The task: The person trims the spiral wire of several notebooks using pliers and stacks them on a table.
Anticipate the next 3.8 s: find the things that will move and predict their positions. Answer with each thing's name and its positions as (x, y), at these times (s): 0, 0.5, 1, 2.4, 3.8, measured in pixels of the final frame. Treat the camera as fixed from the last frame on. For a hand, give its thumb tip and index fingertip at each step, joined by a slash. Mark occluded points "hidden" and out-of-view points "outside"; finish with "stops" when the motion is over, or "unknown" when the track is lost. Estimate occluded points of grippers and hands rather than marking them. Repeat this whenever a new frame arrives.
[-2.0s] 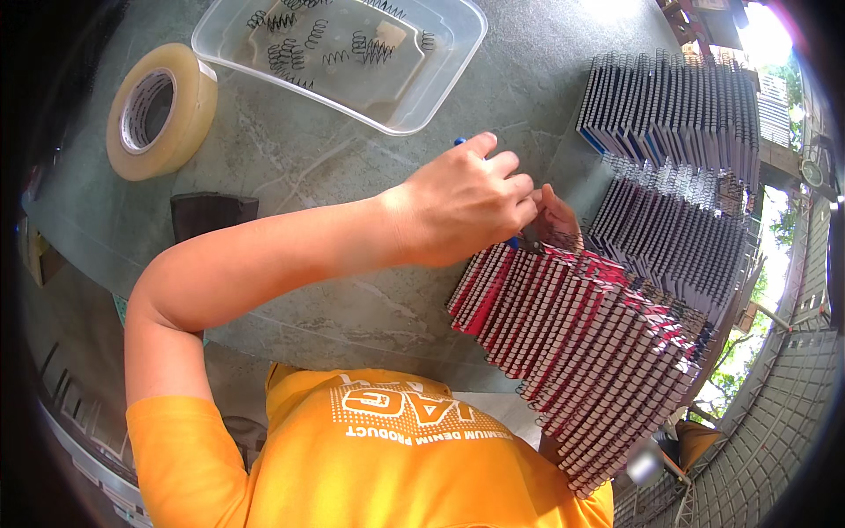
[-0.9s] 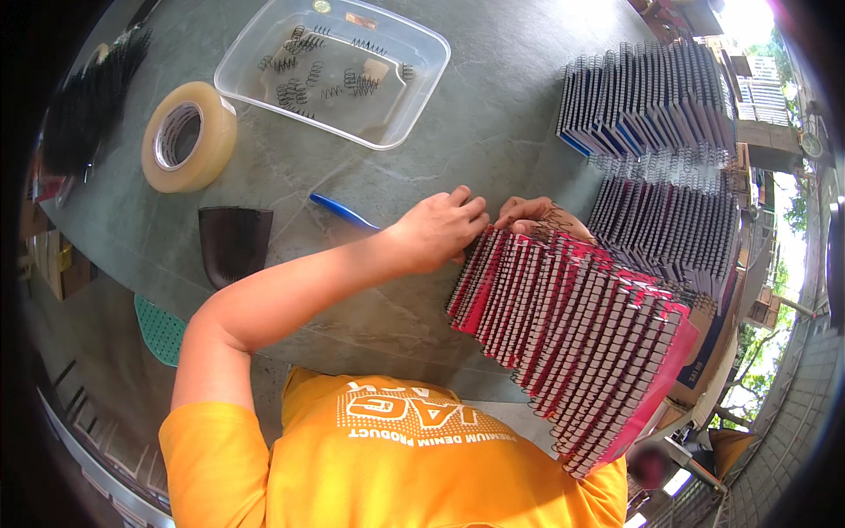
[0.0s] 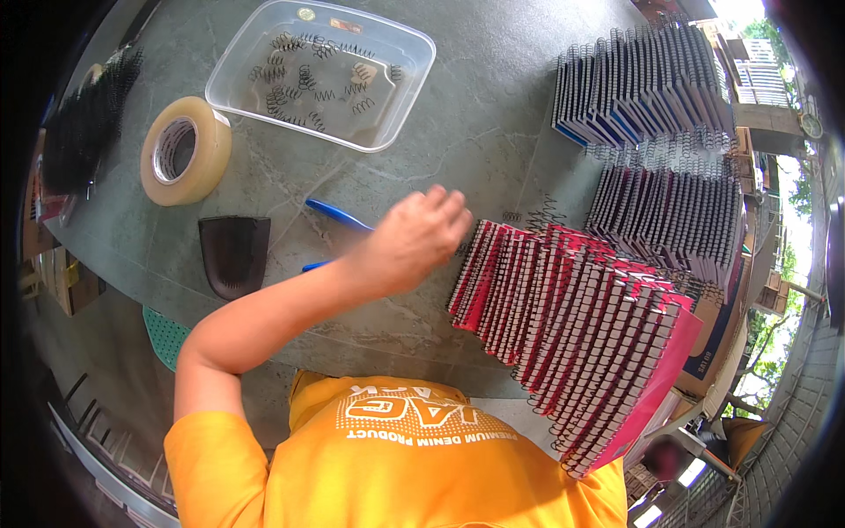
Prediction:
blue-handled cutting pliers: (349, 231) (349, 231) (349, 231) (349, 231) (478, 232)
left hand: (434, 248)/(455, 217) (434, 244)/(451, 233) (450, 219)/(441, 245) (465, 161)/(477, 147) (465, 242)/(484, 217)
right hand: (541, 235)/(531, 220) (551, 247)/(543, 228) (515, 237)/(504, 212) (576, 207)/(519, 227) (574, 196)/(533, 214)

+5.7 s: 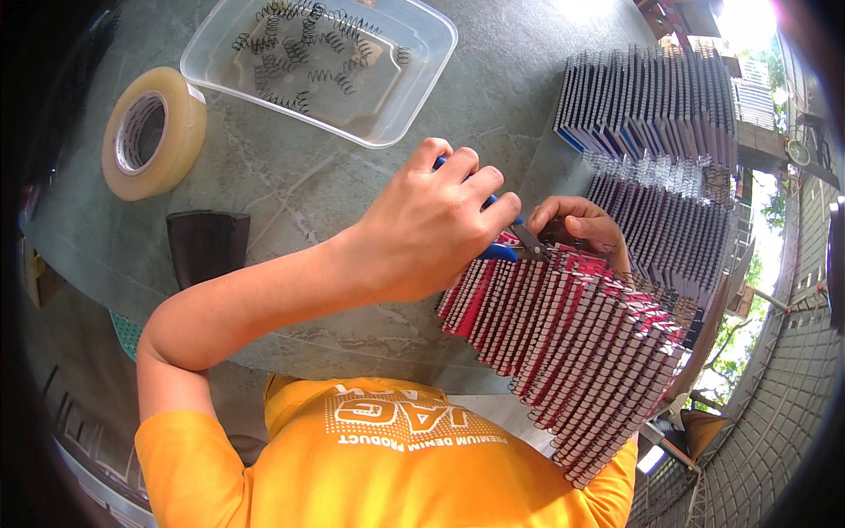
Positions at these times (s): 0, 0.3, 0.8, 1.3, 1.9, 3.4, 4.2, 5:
blue-handled cutting pliers: (496, 230) (501, 241) (502, 246) (512, 254) (522, 265) (376, 221) stops
clump of black spiral wire offcuts: (565, 234) (572, 236) (576, 239) (577, 240) hidden (544, 247) (534, 237) (521, 204)
left hand: (462, 236)/(504, 205) (468, 247)/(510, 217) (466, 251)/(498, 227) (466, 259)/(497, 230) (479, 262)/(506, 237) (488, 267)/(482, 220) (540, 189)/(529, 224) (541, 159)/(544, 186)
right hand: (573, 215)/(535, 228) (590, 214)/(543, 236) (591, 216)/(550, 249) (591, 211)/(553, 251) (601, 219)/(557, 256) (560, 231)/(547, 233) (573, 225)/(538, 230) (608, 178)/(559, 171)

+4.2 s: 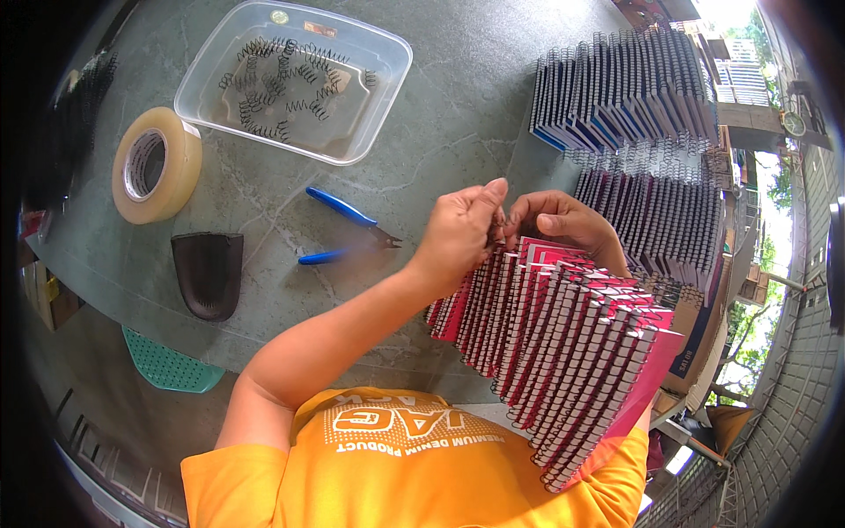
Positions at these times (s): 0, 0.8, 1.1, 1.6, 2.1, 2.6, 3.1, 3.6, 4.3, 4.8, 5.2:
blue-handled cutting pliers: (350, 234) (350, 234) (350, 234) (352, 230) (434, 234) (496, 254) (499, 259) (508, 270) (526, 281) (539, 293) (545, 297)
clump of black spiral wire offcuts: (506, 235) (491, 204) hidden hidden hidden hidden hidden hidden hidden hidden hidden
clump of black spiral wire offcuts: hidden hidden hidden hidden hidden hidden (604, 238) (605, 238) (596, 254) (595, 257) hidden
left hand: (506, 186)/(501, 223) (507, 159)/(516, 186) (495, 51)/(494, 53) (348, 241)/(384, 201) (407, 253)/(423, 225) (475, 272)/(510, 220) (475, 272)/(512, 224) (468, 269)/(513, 224) (479, 261)/(510, 232) (489, 263)/(525, 222) (492, 265)/(520, 222)
right hand: (542, 218)/(510, 228) (572, 165)/(523, 166) (670, 153)/(603, 135) (683, 182)/(578, 223) (610, 178)/(617, 208) (573, 250)/(575, 255) (573, 264)/(565, 255) (585, 259)/(560, 256) (572, 213)/(558, 263) (562, 221)/(555, 263) (578, 257)/(559, 265)

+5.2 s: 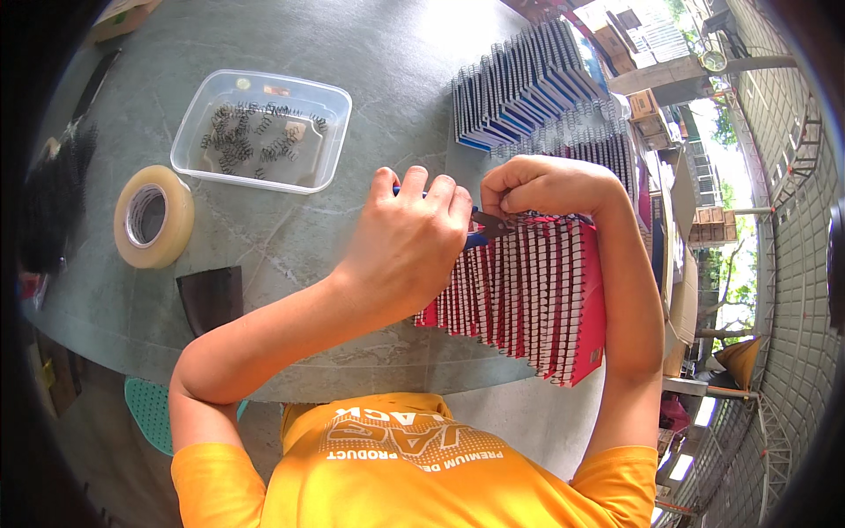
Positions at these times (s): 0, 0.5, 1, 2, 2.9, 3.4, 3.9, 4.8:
blue-handled cutting pliers: (473, 226) (475, 232) (475, 240) (499, 254) (516, 248) (525, 243) (539, 246) (554, 245)
clump of black spiral wire offcuts: hidden hidden hidden (527, 206) (541, 200) (545, 198) stops
left hand: (440, 235)/(450, 197) (437, 241)/(455, 198) (438, 241)/(456, 201) (454, 244)/(472, 205) (466, 246)/(478, 215) (471, 242)/(494, 197) (475, 240)/(503, 196) (487, 226)/(498, 194)
right hand: (505, 213)/(494, 226) (508, 208)/(492, 220) (509, 211)/(500, 224) (499, 193)/(506, 220) (492, 149)/(510, 227) (500, 136)/(495, 222) (501, 121)/(497, 220) (508, 118)/(504, 208)

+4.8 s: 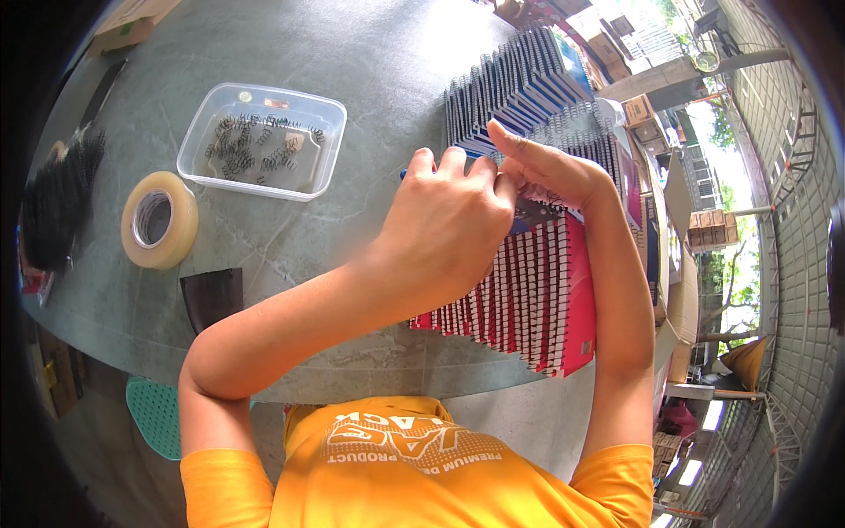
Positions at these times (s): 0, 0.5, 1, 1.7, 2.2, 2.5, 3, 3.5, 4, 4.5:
blue-handled cutting pliers: (512, 216) (513, 218) (388, 244) (318, 254) stops
clump of black spiral wire offcuts: (535, 193) (536, 193) (516, 203) (513, 192) (498, 179) (500, 182) (506, 176) (284, 144) (264, 144) hidden
left hand: (473, 224)/(483, 193) (477, 219)/(486, 187) (393, 269)/(380, 247) (523, 235)/(515, 199) (536, 206)/(519, 211) (536, 194)/(513, 218) (531, 191)/(508, 214) (291, 153)/(287, 136) (369, 315)/(368, 286) (396, 316)/(393, 316)
right hand: (489, 120)/(493, 209) (482, 125)/(496, 210) (497, 237)/(503, 231) (512, 231)/(498, 218) (506, 137)/(502, 125) (529, 124)/(543, 98) (533, 275)/(544, 209) (608, 282)/(602, 269) (485, 348)/(490, 348) (390, 353)/(400, 351)

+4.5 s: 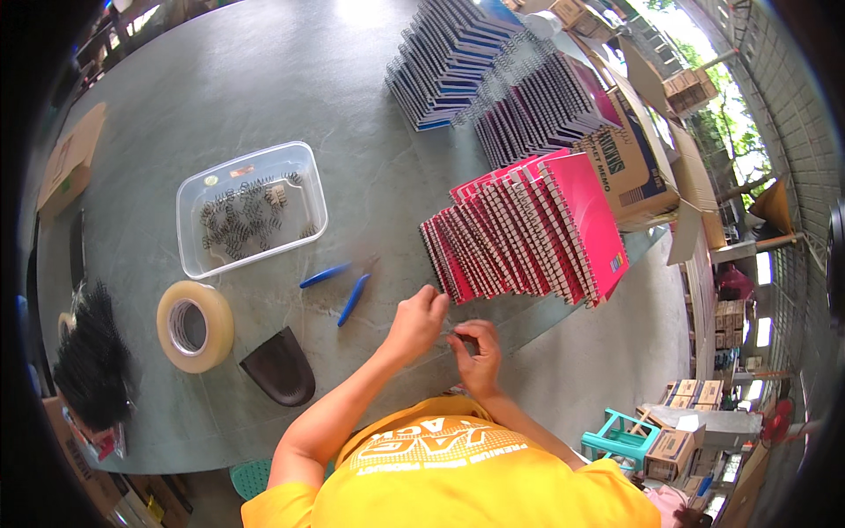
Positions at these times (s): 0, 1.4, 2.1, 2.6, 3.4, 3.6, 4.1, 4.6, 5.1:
small bunch of pink spiral notebooks: (584, 227) (599, 231) (618, 244) (615, 252) (615, 267) (652, 245) (577, 222) (569, 228) (562, 228)
single pink spiral notebook: hidden (574, 233) (574, 233) (574, 233) (597, 217) (654, 167) (391, 383) (389, 366) (418, 379)
left hand: (438, 301)/(435, 302) (571, 218)/(549, 214) (569, 219)/(582, 185) (526, 133)/(506, 130) (542, 137)/(511, 129) (514, 48)/(520, 60) (410, 349)/(411, 338) (411, 330)/(409, 315) (535, 183)/(492, 143)
right hand: (447, 336)/(455, 331) (608, 210)/(583, 201) (640, 228)/(616, 209) (640, 244)/(617, 227) (637, 262)/(614, 239) (669, 251)/(663, 217) (567, 257)/(563, 248) (570, 261)/(552, 256) (619, 260)/(589, 207)

